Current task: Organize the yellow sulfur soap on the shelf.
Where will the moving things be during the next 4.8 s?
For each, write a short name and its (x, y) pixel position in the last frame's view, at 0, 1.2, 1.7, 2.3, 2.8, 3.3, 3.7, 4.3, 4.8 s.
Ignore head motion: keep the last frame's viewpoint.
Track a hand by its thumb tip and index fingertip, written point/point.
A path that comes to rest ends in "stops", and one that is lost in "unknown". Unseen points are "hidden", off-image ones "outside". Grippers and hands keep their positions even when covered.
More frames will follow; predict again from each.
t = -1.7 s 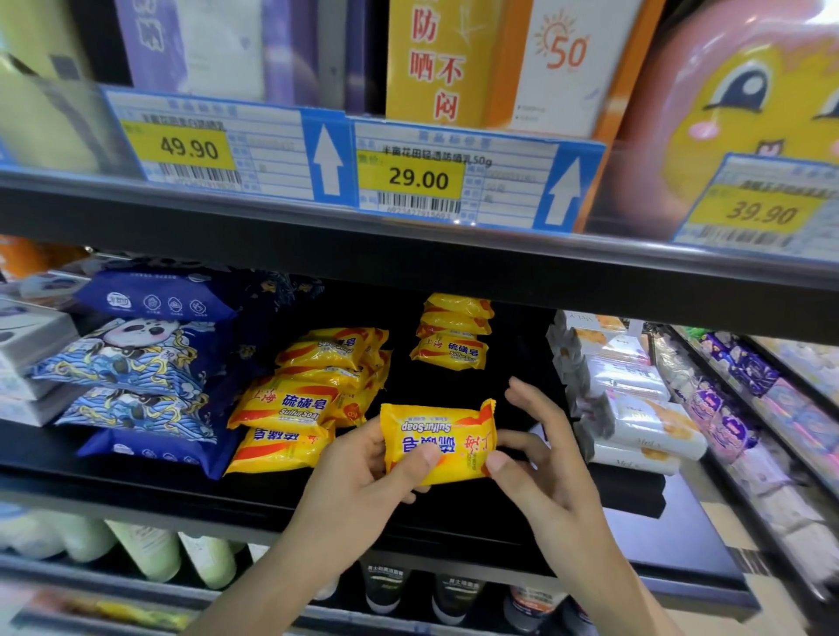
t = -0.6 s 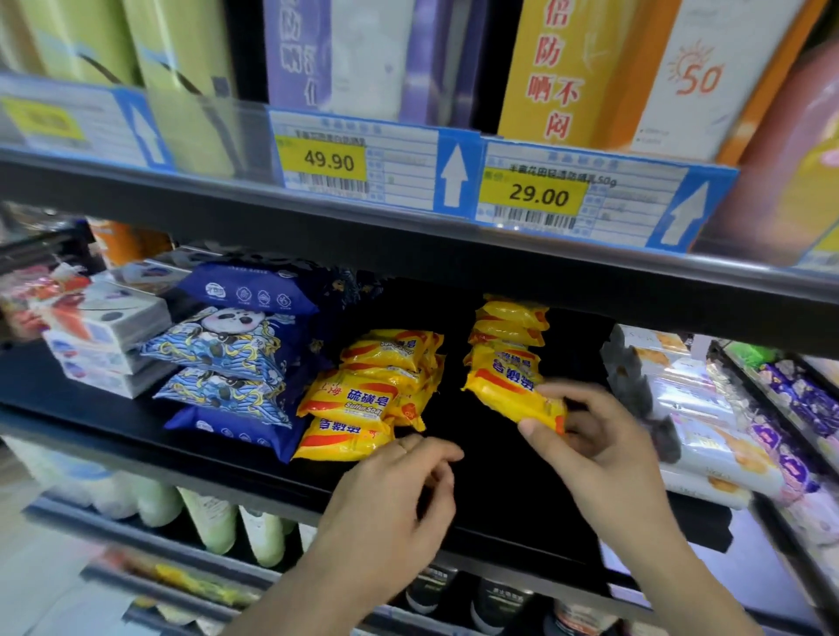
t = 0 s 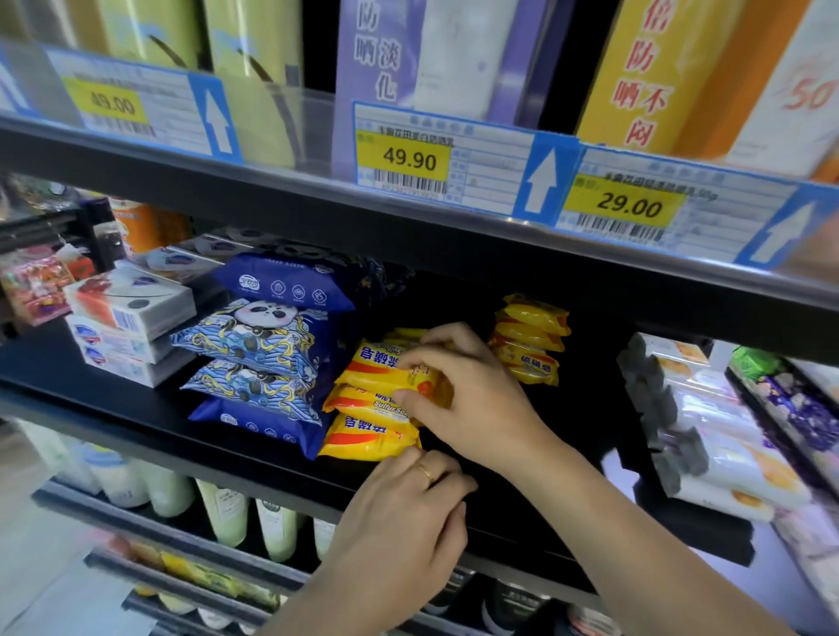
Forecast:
yellow sulfur soap packet: (528, 367) (535, 425) (545, 457) (548, 463) (542, 465) (568, 457) (555, 463) (559, 465) (552, 464)
left hand: (463, 508)/(479, 488) (492, 482)/(523, 420) (507, 470)/(540, 429) (538, 486)/(525, 428) (530, 468)/(509, 406) (552, 513)/(534, 409) (528, 477)/(542, 422) (530, 480)/(537, 442) (535, 483)/(522, 441)
right hand: (397, 391)/(399, 363) (569, 446)/(555, 419) (556, 488)/(576, 431) (554, 494)/(590, 416) (544, 517)/(551, 444) (577, 487)/(579, 437) (579, 475)/(565, 445) (583, 467)/(558, 444) (550, 506)/(597, 412)

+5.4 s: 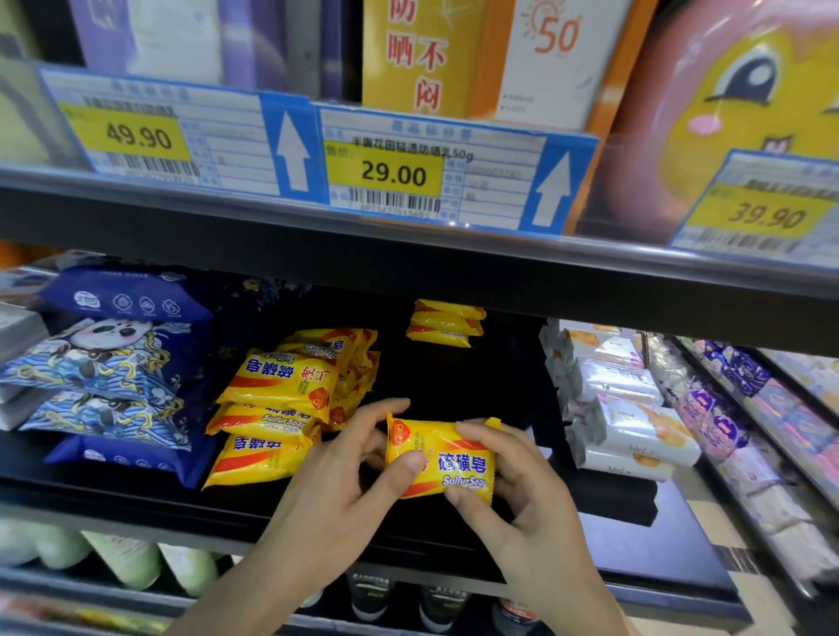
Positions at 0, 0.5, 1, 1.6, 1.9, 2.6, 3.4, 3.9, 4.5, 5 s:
yellow sulfur soap packet: (442, 458) (439, 461) (459, 415) (287, 335) (291, 340) stops
yellow sulfur soap packet: (448, 309) (448, 309) (448, 309) (448, 309) (448, 309) (437, 299) (435, 460) (434, 466) (434, 469) (439, 464)
left hand: (416, 465)/(408, 401) (437, 497)/(414, 414) (431, 480)/(417, 410) (406, 481)/(419, 465) (405, 481)/(418, 471) (403, 481)/(414, 467) (419, 502)/(424, 416) (400, 498)/(414, 448) (410, 483)/(413, 441) (408, 480)/(414, 447)
right hand: (449, 495)/(459, 429) (446, 491)/(455, 432) (464, 451)/(487, 418) (284, 344)/(303, 325) (357, 306)/(364, 305) (459, 304)/(462, 295) (457, 485)/(455, 430) (456, 504)/(456, 437) (455, 489)/(453, 440) (459, 478)/(465, 432)

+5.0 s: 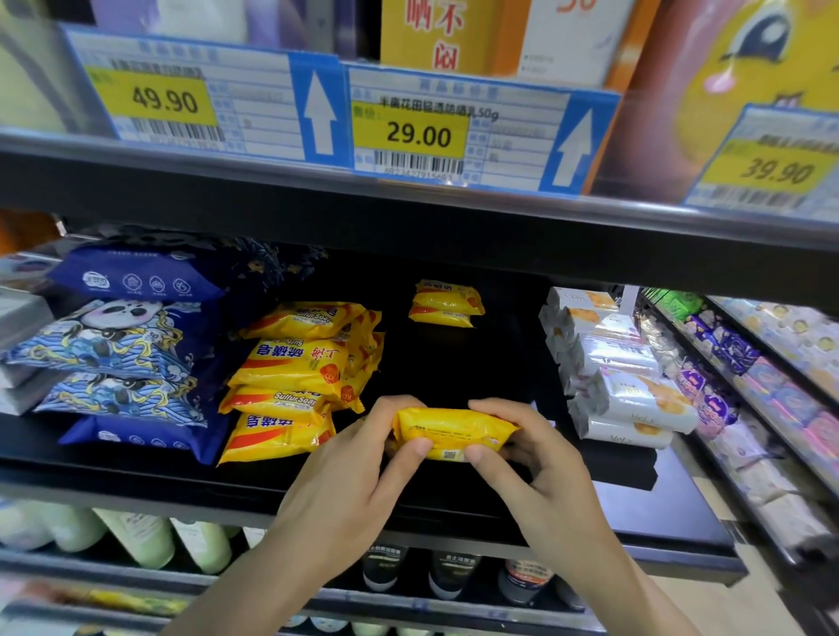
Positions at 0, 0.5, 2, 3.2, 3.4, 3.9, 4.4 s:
yellow sulfur soap packet: (454, 431) (458, 435) (453, 437) (460, 413) (450, 350) (278, 335) (282, 343)
left hand: (422, 450)/(425, 419) (435, 484)/(416, 376) (430, 457)/(437, 419) (395, 425)/(401, 386) (405, 453)/(419, 445) (422, 470)/(431, 452) (426, 468)/(436, 451)
right hand: (469, 448)/(474, 404) (485, 439)/(497, 378) (463, 472)/(476, 394) (474, 456)/(482, 416) (463, 386)/(477, 352) (289, 350)/(283, 321) (370, 303)/(370, 289)

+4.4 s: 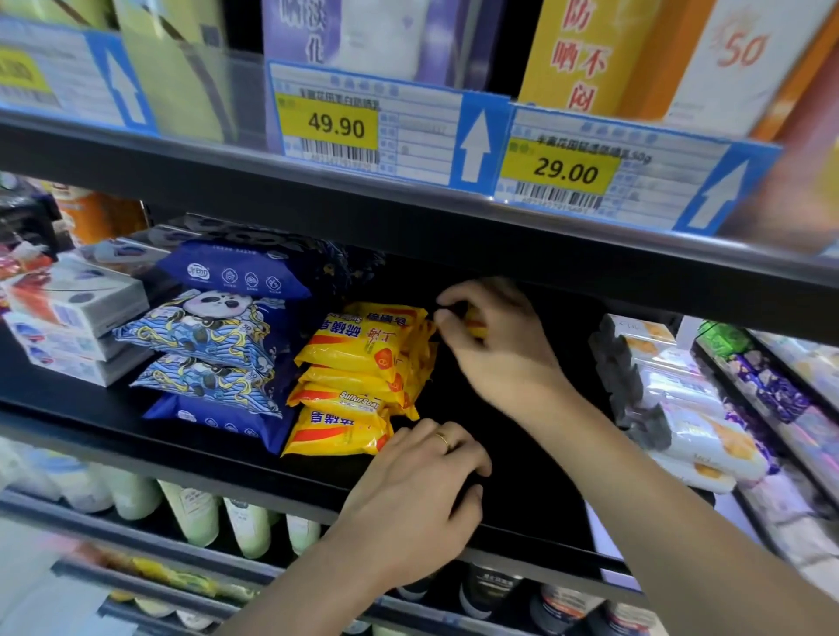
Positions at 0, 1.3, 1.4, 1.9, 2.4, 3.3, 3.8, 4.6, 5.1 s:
yellow sulfur soap packet: (476, 317) (512, 400) (513, 427) (503, 454) (512, 453) (516, 448) (515, 451) (521, 458) (525, 464)
left hand: (484, 483)/(491, 468) (477, 463)/(473, 382) (487, 467)/(482, 376) (493, 478)/(500, 415) (502, 496)/(507, 413) (486, 450)/(492, 418) (493, 456)/(493, 436) (467, 480)/(513, 415) (478, 480)/(514, 433)
right hand: (440, 314)/(439, 301) (516, 427)/(527, 370) (514, 456)/(529, 396) (520, 498)/(534, 420) (537, 489)/(537, 452) (543, 481)/(537, 433) (534, 479)/(550, 423) (555, 455)/(553, 429) (562, 444)/(538, 437)

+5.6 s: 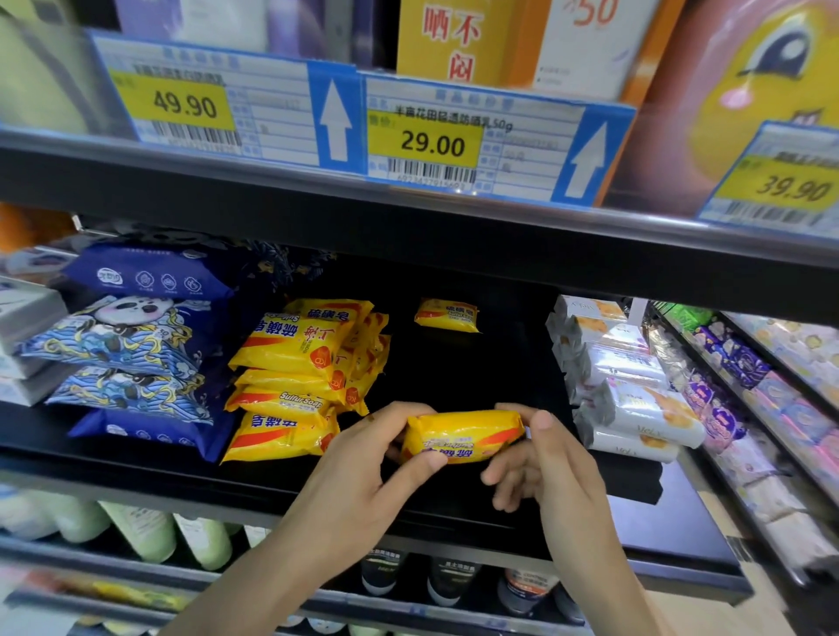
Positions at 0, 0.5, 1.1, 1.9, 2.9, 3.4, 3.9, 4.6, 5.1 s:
yellow sulfur soap packet: (461, 435) (455, 438) (472, 379) (311, 301) stops
yellow sulfur soap packet: (447, 315) (447, 315) (447, 315) hidden (440, 318) (448, 357) (441, 428) (457, 427) (446, 430)
left hand: (442, 455)/(442, 422) (442, 442)/(447, 422) (415, 460)/(444, 442) (417, 472)/(446, 451) (416, 469)/(445, 449) (426, 450)/(416, 367) (420, 452)/(445, 397) (435, 437)/(433, 403) (429, 428)/(431, 421)
right hand: (542, 414)/(495, 410) (451, 492)/(452, 437) (472, 412)/(479, 371) (304, 295)/(315, 277) (458, 327)/(453, 312) (475, 379)/(468, 353) (470, 447)/(465, 418) (470, 465)/(489, 384) (462, 478)/(449, 422)

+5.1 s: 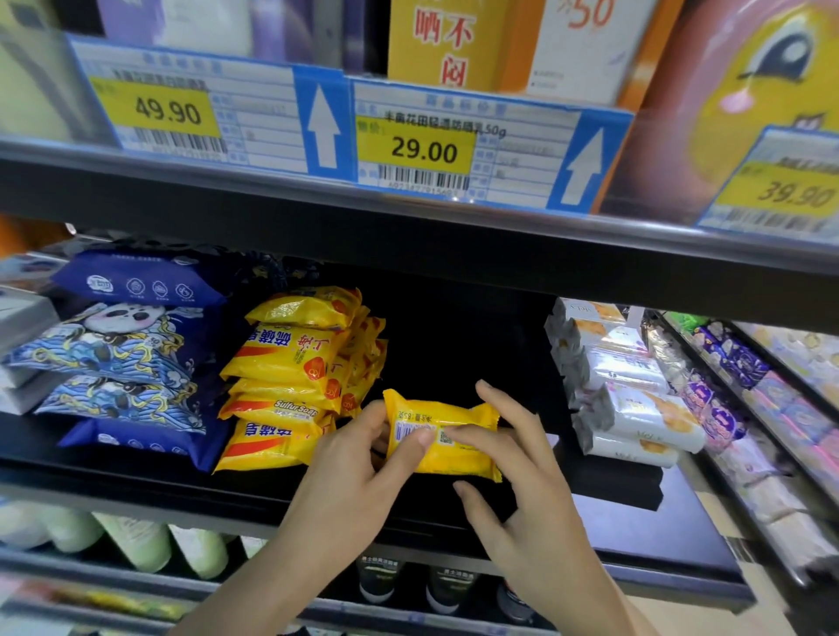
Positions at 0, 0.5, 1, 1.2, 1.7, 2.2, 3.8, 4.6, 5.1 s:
yellow sulfur soap packet: (305, 307) (305, 307) (305, 307) (305, 307) (305, 307) (305, 307) (305, 307) (365, 280) (444, 295)
yellow sulfur soap packet: (442, 438) (447, 437) (454, 432) (454, 438) (452, 441) (441, 441) (430, 321) stops
left hand: (424, 435)/(427, 428) (425, 432)/(402, 368) (419, 457)/(431, 387) (434, 457)/(433, 388) (430, 450)/(427, 413) (425, 438)/(425, 418) (398, 438)/(419, 425) (268, 380)/(291, 333) unknown
right hand: (459, 486)/(445, 430) (478, 467)/(461, 427) (488, 449)/(473, 415) (491, 442)/(470, 416) (498, 437)/(473, 411) (446, 493)/(461, 421) (400, 285)/(400, 267) (363, 278)/(370, 264) (451, 297)/(453, 297)

